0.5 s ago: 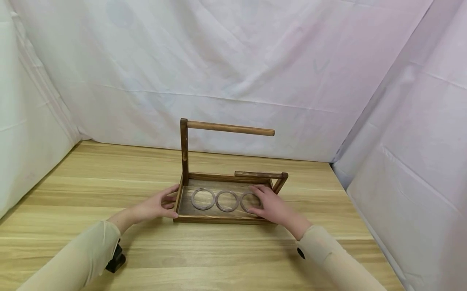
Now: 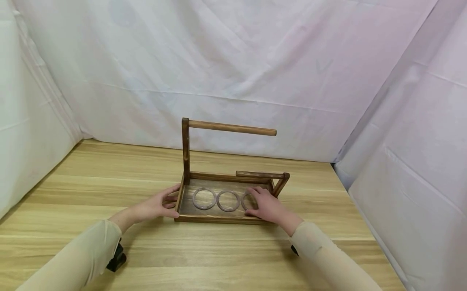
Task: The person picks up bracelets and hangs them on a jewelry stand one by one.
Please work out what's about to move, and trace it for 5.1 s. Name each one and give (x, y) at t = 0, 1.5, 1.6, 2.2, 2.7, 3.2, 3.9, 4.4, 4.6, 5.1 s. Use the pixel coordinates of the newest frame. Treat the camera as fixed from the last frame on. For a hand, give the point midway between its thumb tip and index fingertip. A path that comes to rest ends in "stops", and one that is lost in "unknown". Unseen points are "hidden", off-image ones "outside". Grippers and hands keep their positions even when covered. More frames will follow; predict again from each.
translucent pale purple bangle: (252, 202) (249, 202) (250, 201) (257, 200) (262, 199) (265, 196) (272, 191) (276, 180) (279, 171) (282, 156)
right hand: (246, 201) (245, 201) (246, 201) (252, 201) (256, 201) (261, 198) (270, 189) (275, 176) (278, 167) (282, 151)

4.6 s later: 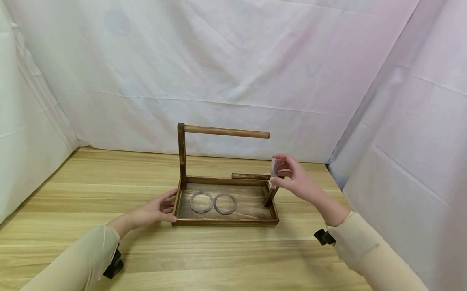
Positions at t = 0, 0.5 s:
translucent pale purple bangle: (274, 172) (276, 157)
right hand: (273, 168) (276, 153)

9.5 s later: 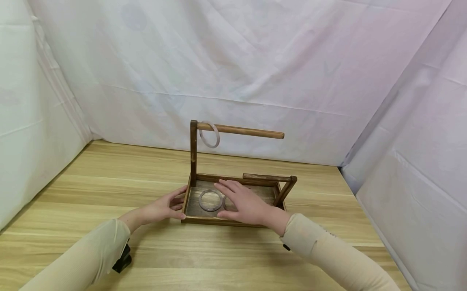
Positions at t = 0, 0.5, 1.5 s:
right hand: (215, 200) (221, 201) (225, 201)

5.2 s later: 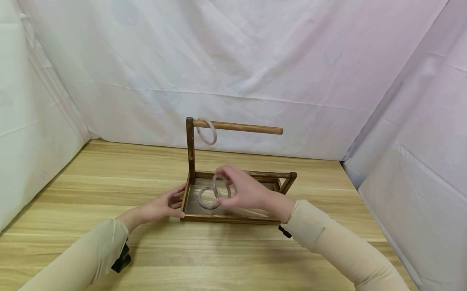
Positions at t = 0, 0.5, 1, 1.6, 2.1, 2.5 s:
translucent pale purple bangle: (222, 189) (227, 181) (236, 171) (254, 164) (270, 158) (281, 154)
right hand: (216, 189) (222, 181) (232, 170) (251, 160) (268, 153) (279, 149)

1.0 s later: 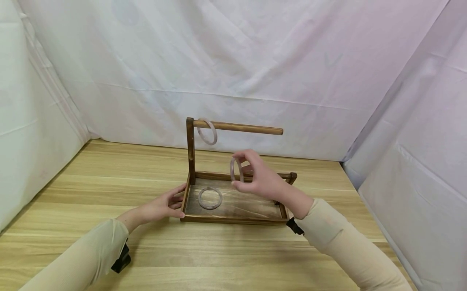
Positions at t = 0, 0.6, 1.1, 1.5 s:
translucent pale purple bangle: (236, 171) (254, 164) (271, 158) (281, 154)
right hand: (232, 171) (251, 160) (269, 153) (279, 149)

